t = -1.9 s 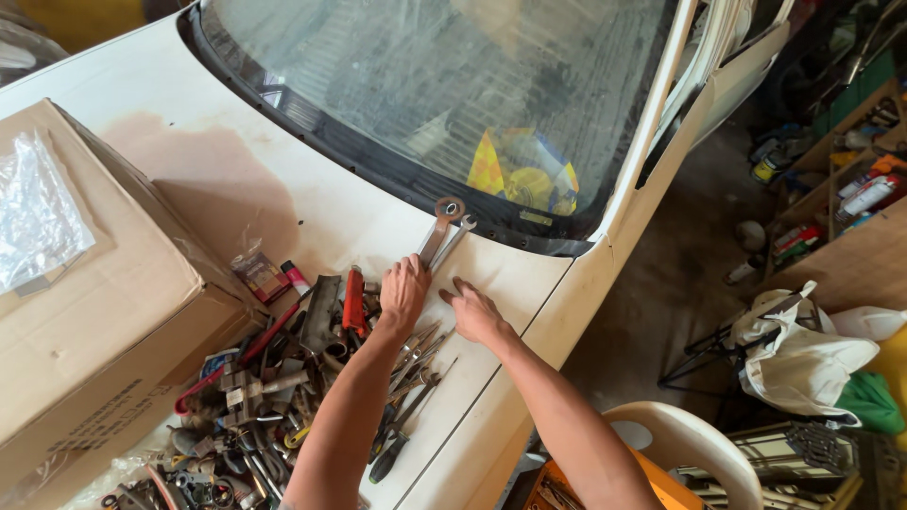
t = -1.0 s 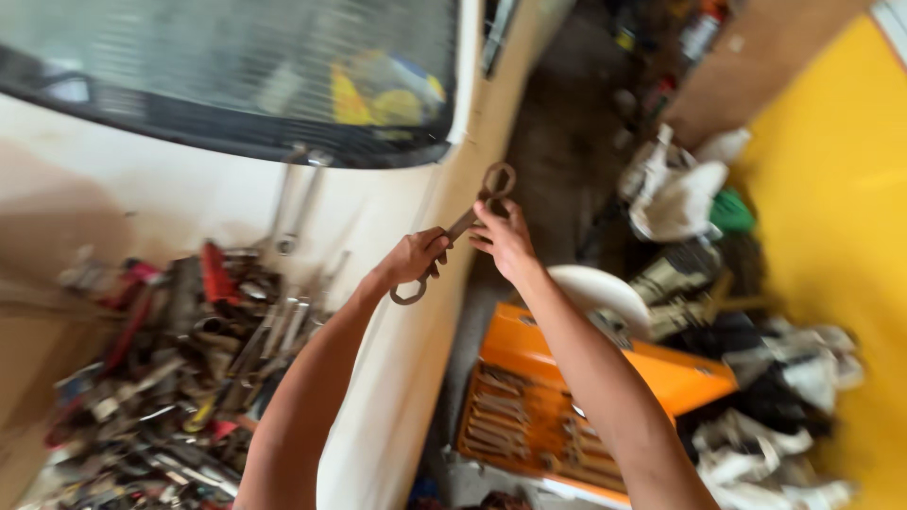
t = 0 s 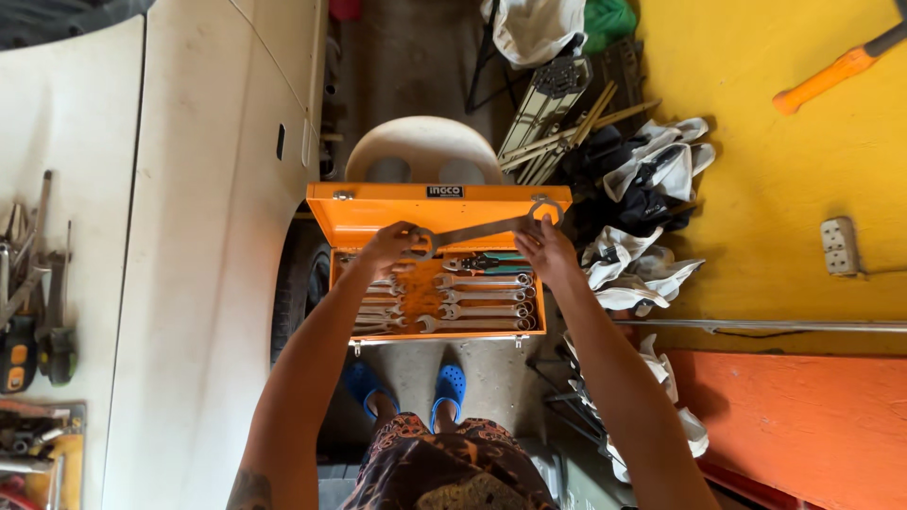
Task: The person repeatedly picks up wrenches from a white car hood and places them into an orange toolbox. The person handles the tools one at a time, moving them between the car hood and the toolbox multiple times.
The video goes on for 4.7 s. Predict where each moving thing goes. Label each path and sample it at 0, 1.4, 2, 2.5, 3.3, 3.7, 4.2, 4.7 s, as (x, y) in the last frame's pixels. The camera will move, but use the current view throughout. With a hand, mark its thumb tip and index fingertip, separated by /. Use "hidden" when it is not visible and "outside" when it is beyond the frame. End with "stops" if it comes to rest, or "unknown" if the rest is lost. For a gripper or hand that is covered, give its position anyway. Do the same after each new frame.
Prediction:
large rusty double ring wrench: (482, 229) (469, 273) (468, 272) (469, 282) (464, 275) (462, 274) (470, 273) (472, 275)
left hand: (416, 238)/(420, 231) (421, 270)/(420, 255) (423, 274)/(415, 257) (420, 264)/(414, 272) (413, 267)/(410, 262) (409, 269)/(405, 261) (418, 271)/(415, 262) (419, 268)/(417, 261)
right hand: (548, 218)/(537, 224) (523, 261)/(523, 259) (514, 266)/(527, 247) (515, 258)/(521, 257) (507, 262)/(516, 249) (500, 268)/(513, 246) (509, 267)/(521, 248) (511, 270)/(522, 252)

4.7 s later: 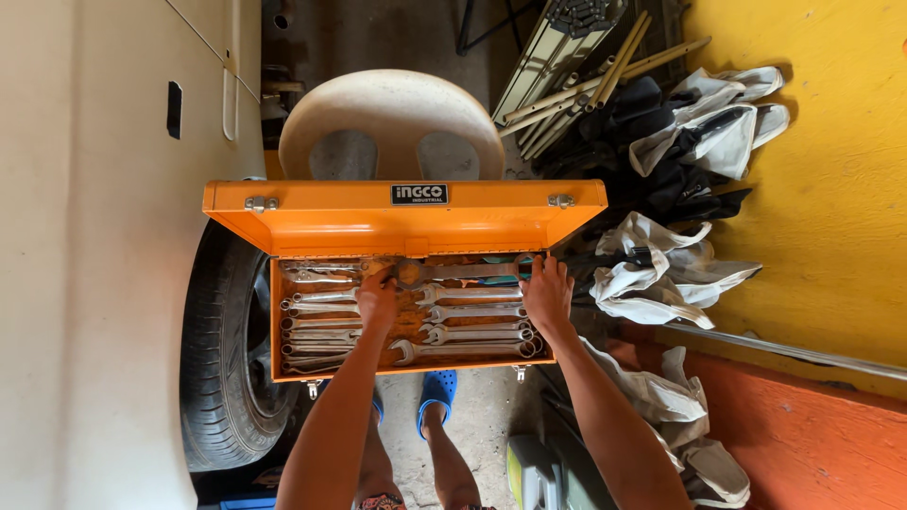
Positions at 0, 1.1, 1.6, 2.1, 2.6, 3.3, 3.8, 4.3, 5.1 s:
left hand: (394, 279)/(392, 267) (400, 281)/(396, 267) (396, 293)/(389, 270) (251, 317)/(236, 287) outside outside outside outside outside
right hand: (521, 284)/(538, 259) (527, 278)/(538, 252) (514, 288)/(518, 257) (323, 321)/(297, 284) outside outside outside outside (207, 379)/(221, 356)

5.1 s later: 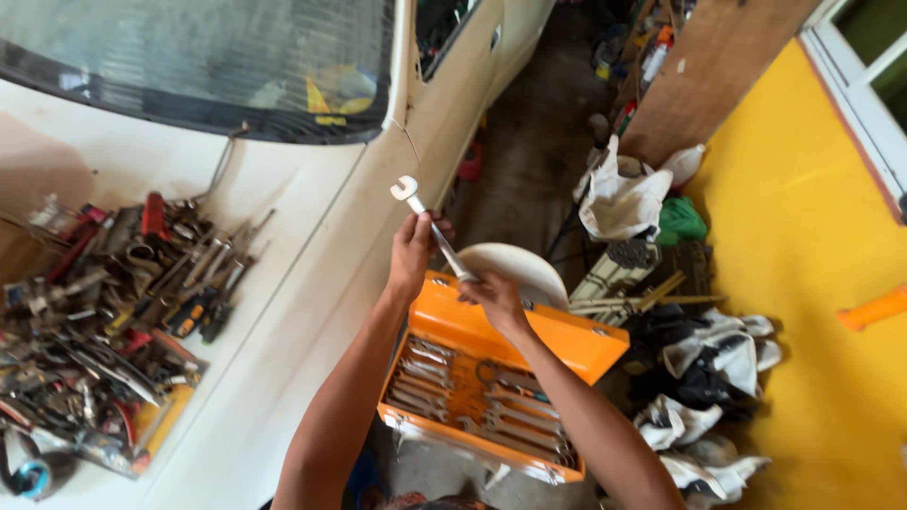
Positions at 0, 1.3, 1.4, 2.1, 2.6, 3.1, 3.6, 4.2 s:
silver open-ended wrench: (439, 238) (558, 360) (560, 367) (559, 345) (531, 365) (518, 386) (519, 388) (526, 375)
left hand: (424, 217)/(437, 219) (536, 362)/(545, 348) (536, 370)/(543, 355) (530, 327)/(531, 327) (500, 367)/(507, 344) (495, 390)/(489, 375) (496, 388)/(487, 381) (492, 331)/(492, 326)
right hand: (459, 290)/(458, 289) (572, 361)/(560, 360) (581, 365)/(567, 368) (573, 355)/(569, 340) (557, 385)/(560, 370) (541, 397)/(544, 388) (542, 401)/(542, 395) (552, 341)/(546, 332)

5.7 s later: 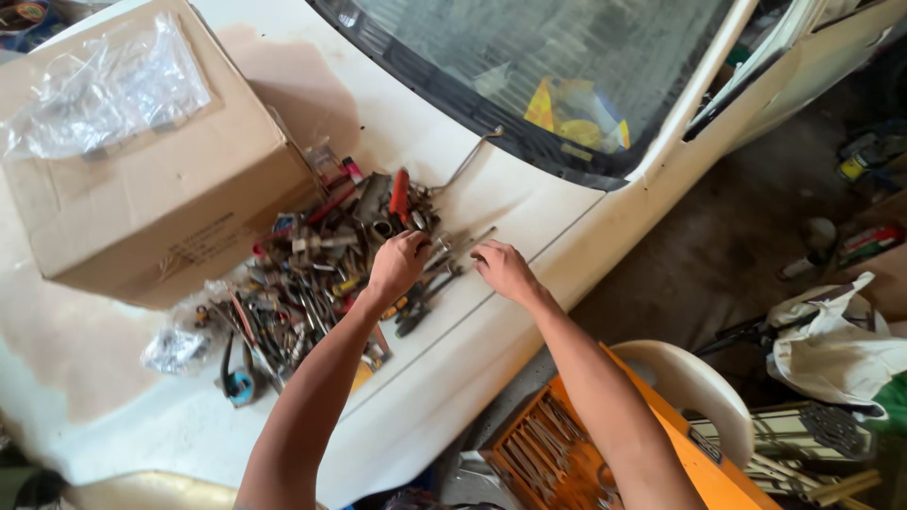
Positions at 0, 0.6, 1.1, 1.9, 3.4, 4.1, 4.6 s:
silver offset ring wrench: (462, 164) (462, 167) (464, 163) (560, 232) (636, 501) (618, 486) (626, 485)
left hand: (428, 246)/(426, 242) (421, 190)/(424, 190) (417, 194)/(420, 196) (552, 235)/(531, 262) (578, 448)/(572, 437) (563, 450)/(553, 443) (567, 451)/(558, 441)
right hand: (476, 262)/(475, 254) (443, 185)/(460, 197) (456, 184)/(463, 192) (569, 274)/(562, 268) outside outside outside

